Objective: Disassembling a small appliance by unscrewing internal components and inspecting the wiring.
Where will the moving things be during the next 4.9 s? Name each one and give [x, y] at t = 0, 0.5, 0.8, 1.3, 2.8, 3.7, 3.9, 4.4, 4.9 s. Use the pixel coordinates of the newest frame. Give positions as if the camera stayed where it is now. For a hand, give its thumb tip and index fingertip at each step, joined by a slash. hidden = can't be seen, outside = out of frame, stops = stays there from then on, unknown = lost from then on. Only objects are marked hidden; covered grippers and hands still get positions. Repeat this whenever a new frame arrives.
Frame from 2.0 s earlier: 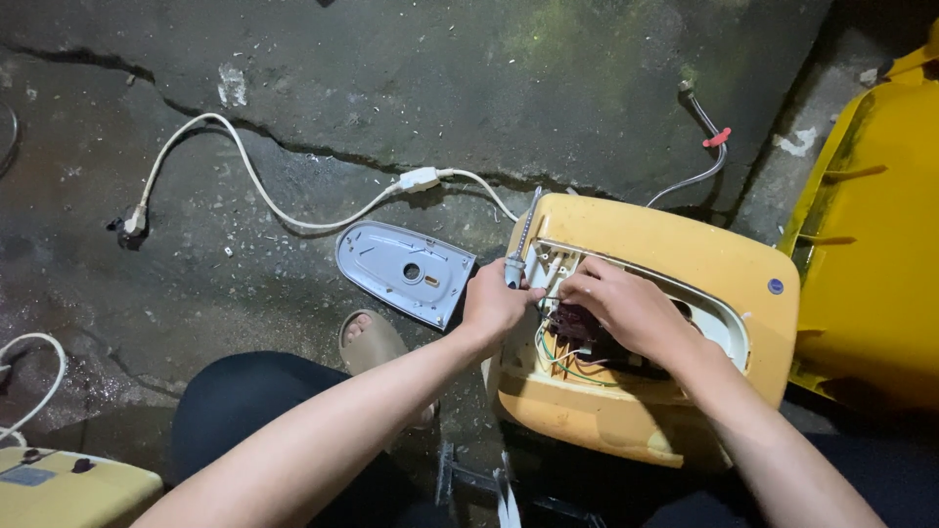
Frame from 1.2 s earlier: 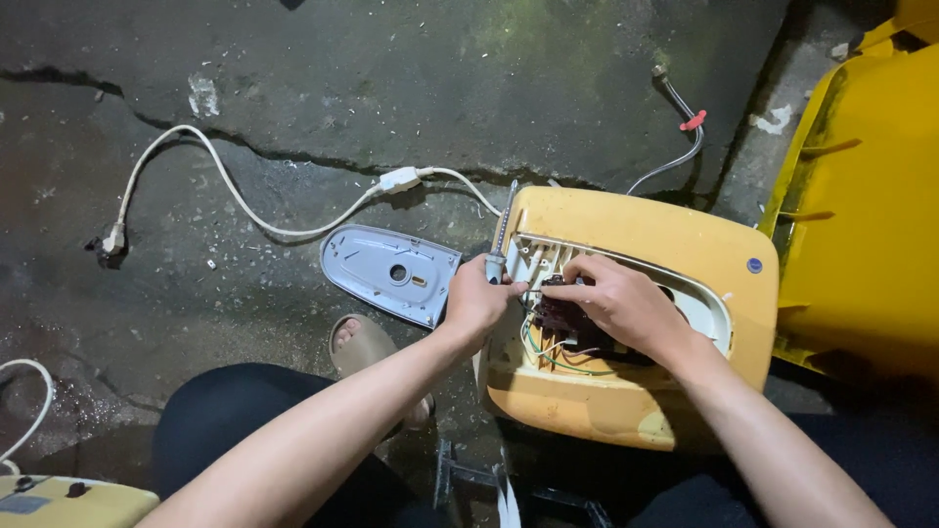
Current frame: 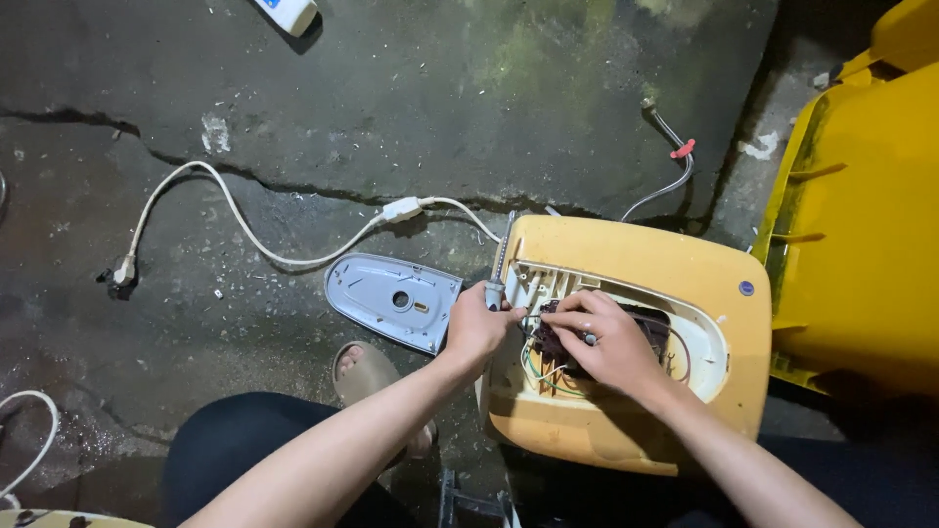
gray and blue screwdriver: [494, 286] [494, 284] [493, 284] [494, 285] [494, 285] [494, 284] [495, 283] [499, 280] [516, 277]
left hand: [522, 311]/[506, 310] [524, 311]/[507, 310] [523, 311]/[507, 309] [523, 312]/[505, 311] [522, 311]/[505, 311] [525, 311]/[507, 309] [527, 311]/[509, 309] [527, 310]/[511, 305] [529, 331]/[523, 299]
right hand: [557, 329]/[547, 321] [560, 317]/[548, 316] [560, 314]/[549, 316] [561, 315]/[547, 313] [557, 311]/[557, 316] [567, 306]/[555, 298] [551, 340]/[544, 333] [536, 398]/[533, 381] [628, 296]/[624, 268]

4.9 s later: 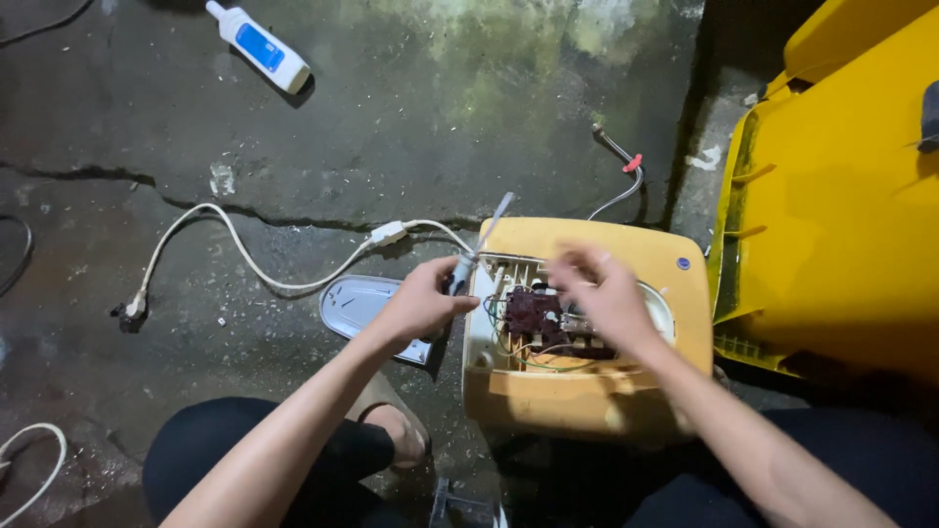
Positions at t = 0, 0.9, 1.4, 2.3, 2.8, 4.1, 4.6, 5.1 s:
gray and blue screwdriver: [465, 265] [480, 294] [429, 314] [571, 512] [545, 505] outside [388, 512] [387, 511]
left hand: [478, 310]/[473, 285] [461, 340]/[467, 286] [425, 322]/[474, 320] [575, 480]/[568, 448] [573, 471]/[553, 437] [413, 500]/[412, 494] [412, 484]/[409, 474] [414, 480]/[411, 469]
right hand: [557, 272]/[554, 251] [558, 276]/[542, 277] [534, 303]/[517, 299] [538, 278]/[509, 275] [535, 292]/[497, 278] [516, 280]/[488, 274] stops

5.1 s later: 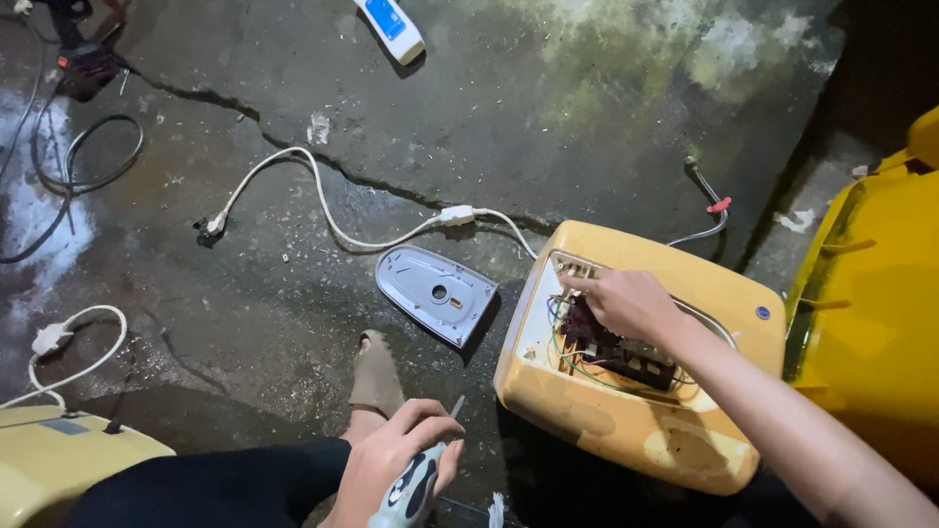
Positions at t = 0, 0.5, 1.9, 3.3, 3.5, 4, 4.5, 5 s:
gray and blue screwdriver: [423, 469] [437, 407] [545, 265] [547, 273] [546, 273] [547, 272] [583, 291] [589, 277]
left hand: [454, 448]/[453, 438] [486, 400]/[487, 387] [588, 277]/[569, 284] [582, 289]/[570, 286] [578, 289]/[570, 287] [582, 288]/[573, 283] [600, 304]/[578, 283] [594, 298]/[578, 276]
right hand: [592, 290]/[563, 276] [607, 306]/[583, 272] [598, 316]/[589, 298] [606, 313]/[589, 301] [606, 312]/[588, 302] [605, 314]/[590, 301] [626, 270]/[606, 249] [632, 283]/[613, 237]

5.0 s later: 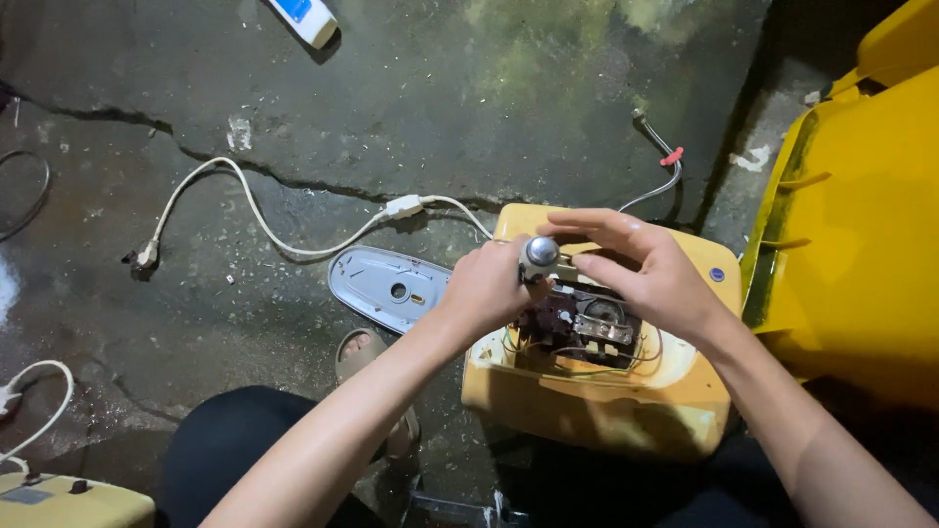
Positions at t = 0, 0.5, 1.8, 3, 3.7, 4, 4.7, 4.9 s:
gray and blue screwdriver: [538, 260] [545, 272] [537, 269] [549, 266] [518, 280] [465, 289] [524, 271] [519, 272]
left hand: [545, 282]/[528, 259] [545, 298]/[539, 263] [566, 292]/[538, 273] [538, 295]/[551, 259] [517, 298]/[518, 239] [484, 273]/[486, 224] [531, 288]/[535, 247] [545, 290]/[544, 245]
right hand: [576, 268]/[550, 219] [545, 294]/[547, 247] [521, 287]/[536, 244] [544, 282]/[550, 244] [544, 291]/[548, 256] [515, 316]/[514, 287] [546, 289]/[540, 250] [516, 275]/[538, 259]

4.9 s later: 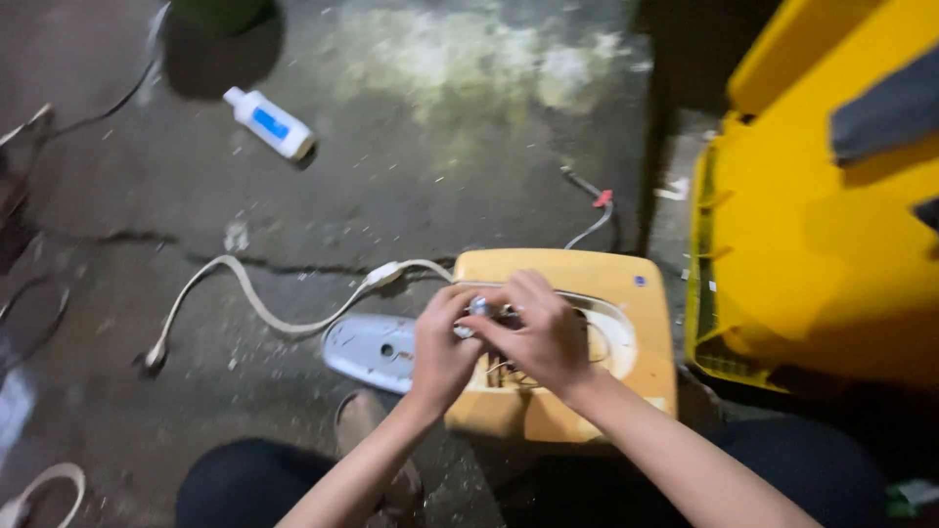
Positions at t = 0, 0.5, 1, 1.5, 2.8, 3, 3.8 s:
gray and blue screwdriver: [472, 314] [486, 304] [470, 313] [474, 311] [479, 302] [485, 302] [500, 303]
left hand: [500, 328]/[492, 289] [490, 320]/[487, 289] [488, 327]/[481, 298] [485, 330]/[477, 285] [491, 319]/[494, 284] [494, 324]/[503, 284] [476, 333]/[481, 289]
right hand: [469, 316]/[484, 300] [478, 315]/[491, 289] [465, 327]/[466, 293] [462, 318]/[460, 294] [465, 312]/[469, 286] [468, 311]/[481, 285] [493, 316]/[497, 273]

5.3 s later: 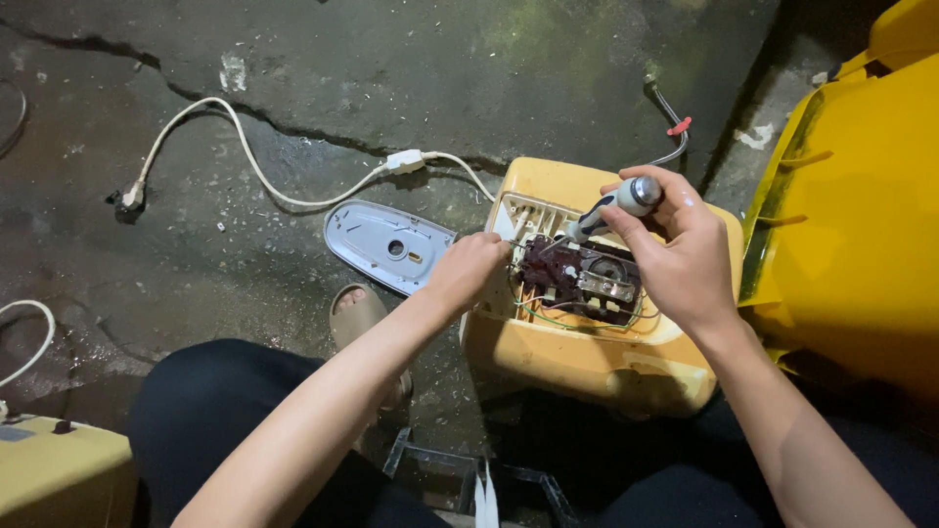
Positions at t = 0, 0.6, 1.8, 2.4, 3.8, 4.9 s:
gray and blue screwdriver: [594, 219] [596, 221] [597, 210] [600, 209] [699, 157] [639, 187]
small metal screw: hidden hidden hidden hidden [568, 164] [529, 177]
left hand: [499, 256]/[503, 256] [500, 263]/[503, 257] [413, 281]/[411, 273] [421, 272]/[423, 270] [557, 174]/[564, 170] [517, 184]/[521, 180]
right hand: [603, 212]/[620, 173] [603, 213]/[622, 171] [628, 217]/[641, 173] [638, 214]/[652, 176] [839, 130]/[786, 128] [738, 178]/[704, 180]

